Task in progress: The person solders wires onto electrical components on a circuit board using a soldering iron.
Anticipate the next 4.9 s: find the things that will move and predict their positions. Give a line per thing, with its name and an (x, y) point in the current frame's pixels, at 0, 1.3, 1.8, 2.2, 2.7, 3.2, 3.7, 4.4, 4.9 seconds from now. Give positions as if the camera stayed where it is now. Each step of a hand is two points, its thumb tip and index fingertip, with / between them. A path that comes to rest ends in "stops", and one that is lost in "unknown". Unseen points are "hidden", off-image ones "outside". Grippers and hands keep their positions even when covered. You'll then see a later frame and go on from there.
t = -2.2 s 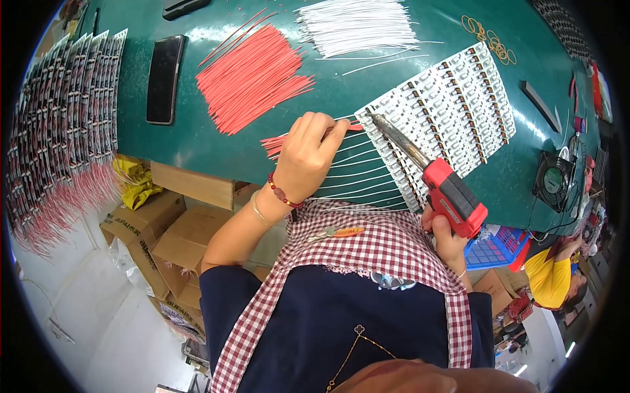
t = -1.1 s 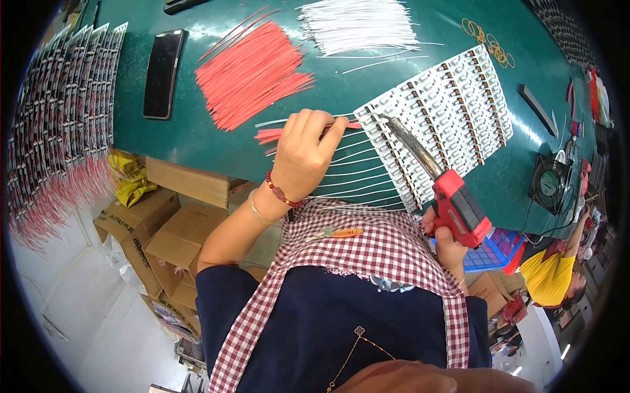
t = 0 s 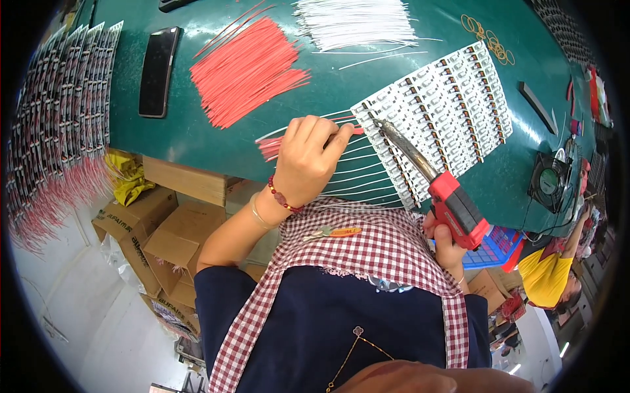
red soldering gun: (449, 199) (445, 209) (448, 211) (451, 215) (443, 216) (442, 215) (450, 217) (445, 221) (448, 224)
small bunch of red wires: (282, 145) (296, 159) (297, 159) (300, 163) (303, 163) (303, 165) (303, 165) (307, 173) (308, 173)
left hand: (336, 141)/(350, 124) (347, 160)/(362, 142) (348, 160)/(362, 142) (352, 163)/(368, 148) (352, 165)/(367, 149) (351, 163)/(367, 149) (352, 162)/(367, 149) (356, 172)/(374, 157) (358, 170)/(374, 158)
right hand: (429, 225)/(425, 217) (428, 234)/(427, 225) (430, 236)/(428, 228) (433, 239)/(430, 231) (428, 241)/(427, 232) (427, 239)/(427, 230) (432, 241)/(430, 232) stops

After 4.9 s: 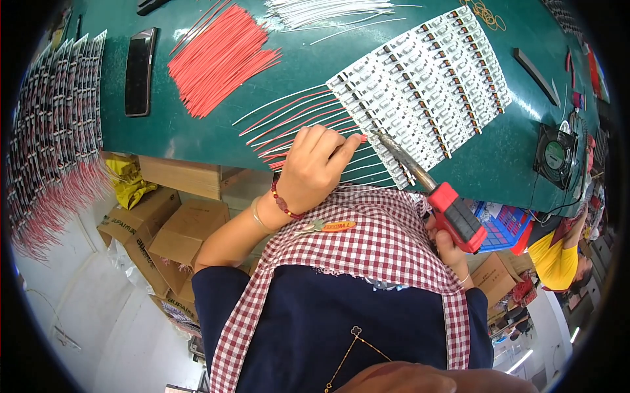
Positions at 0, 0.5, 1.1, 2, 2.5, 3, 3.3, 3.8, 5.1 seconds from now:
red soldering gun: (449, 207) (447, 209) (449, 211) (448, 214) (449, 212) (440, 208) (441, 210) (444, 212) (436, 202)
small bunch of red wires: (287, 157) (293, 160) (291, 162) (297, 169) (292, 163) (298, 169) (296, 169) (297, 170) (291, 157)
left hand: (342, 151)/(358, 136) (347, 158)/(363, 145) (345, 154)/(360, 143) (349, 161)/(364, 149) (347, 155)/(362, 147) (349, 161)/(363, 149) (349, 158)/(363, 148) (348, 158)/(363, 149) (350, 156)/(358, 143)

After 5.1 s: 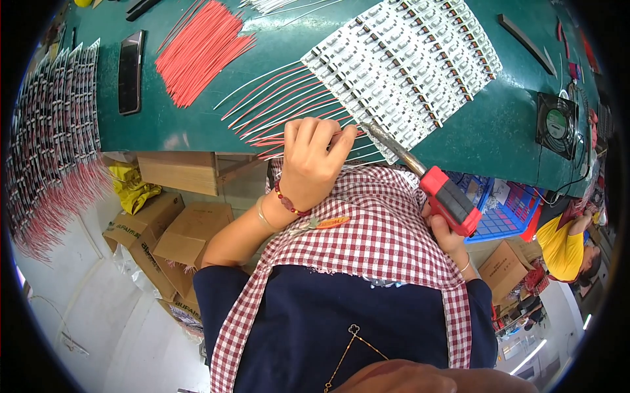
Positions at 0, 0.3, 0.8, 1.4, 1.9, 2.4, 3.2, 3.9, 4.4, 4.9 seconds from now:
red soldering gun: (440, 191) (448, 195) (455, 206) (451, 209) (451, 212) (449, 213) (442, 213) (440, 211) (448, 208) (464, 197)
small bunch of red wires: (281, 147) (279, 148) (293, 164) (294, 166) (297, 167) (297, 164) (300, 161) (298, 161) (294, 159) hidden
left hand: (342, 143)/(350, 128) (341, 143)/(350, 128) (350, 159)/(367, 142) (350, 156)/(364, 143) (353, 159)/(370, 148) (353, 155)/(368, 146) (361, 151)/(365, 148) (359, 150)/(362, 147) (356, 148)/(359, 146) (229, 49)/(224, 47)
right hand: (426, 216)/(425, 211) (431, 220)/(427, 214) (439, 224)/(434, 218) (433, 230)/(431, 224) (434, 231)/(433, 228) (433, 233)/(430, 229) (431, 234)/(429, 229) (429, 231)/(428, 223) (433, 229)/(427, 219) (452, 225)/(448, 190)

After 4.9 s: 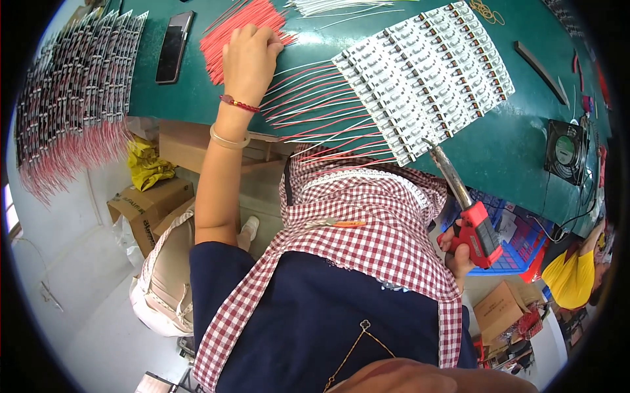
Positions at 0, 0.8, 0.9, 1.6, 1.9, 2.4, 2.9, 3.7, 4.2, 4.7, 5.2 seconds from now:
red soldering gun: (475, 224) (479, 223) (471, 226) (450, 230) (455, 235) (455, 235) (517, 173) (496, 140) (496, 138) (527, 139) (558, 133)
white circuit board panel: (425, 79) (425, 79) (425, 79) (425, 79) (425, 79) (425, 79) (425, 79) (430, 69) (430, 68) (431, 56) (431, 56)
single red wire: (281, 41) (356, 95) (382, 150) (389, 162) (389, 161) (389, 161) (387, 159) hidden hidden hidden hidden
left hand: (278, 45)/(274, 43) (346, 93)/(354, 90) (376, 145)/(381, 143) (381, 161)/(383, 159) (381, 162)/(381, 159) (381, 162)/(381, 159) (379, 161)/(380, 157) (363, 3)/(359, 0) outside outside outside
right hand: (461, 249)/(460, 217) (471, 250)/(461, 214) (468, 257)/(456, 218) (439, 251)/(431, 236) (445, 253)/(433, 242) (443, 255)/(433, 237) (516, 203)/(498, 166) (488, 157)/(476, 134) (488, 158)/(475, 134) (521, 160)/(502, 133) (558, 162)/(532, 120)

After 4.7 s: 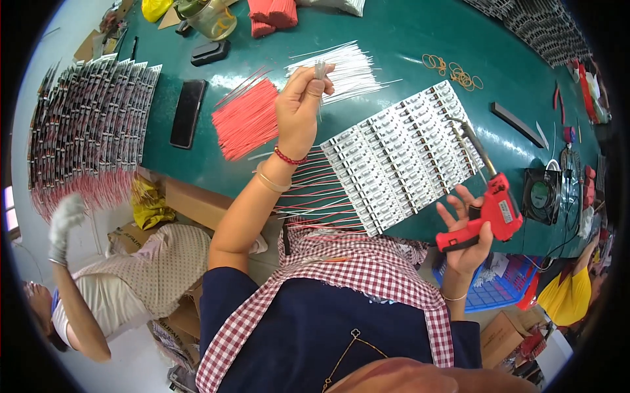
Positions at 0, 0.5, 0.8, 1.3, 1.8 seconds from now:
red soldering gun: (495, 203) (522, 197) (458, 177) (441, 189) (437, 193)
small bunch of white wires: (320, 79) (316, 93) (288, 134) (292, 147) (293, 149)
left hand: (323, 79)/(330, 69) (320, 99)/(325, 87) (331, 140)/(350, 130) (336, 150)/(357, 136) (339, 152)/(358, 138)
right hand: (488, 223)/(473, 200) (518, 225)/(499, 188) (446, 201)/(441, 182) (432, 213)/(428, 201) (421, 222)/(425, 211)

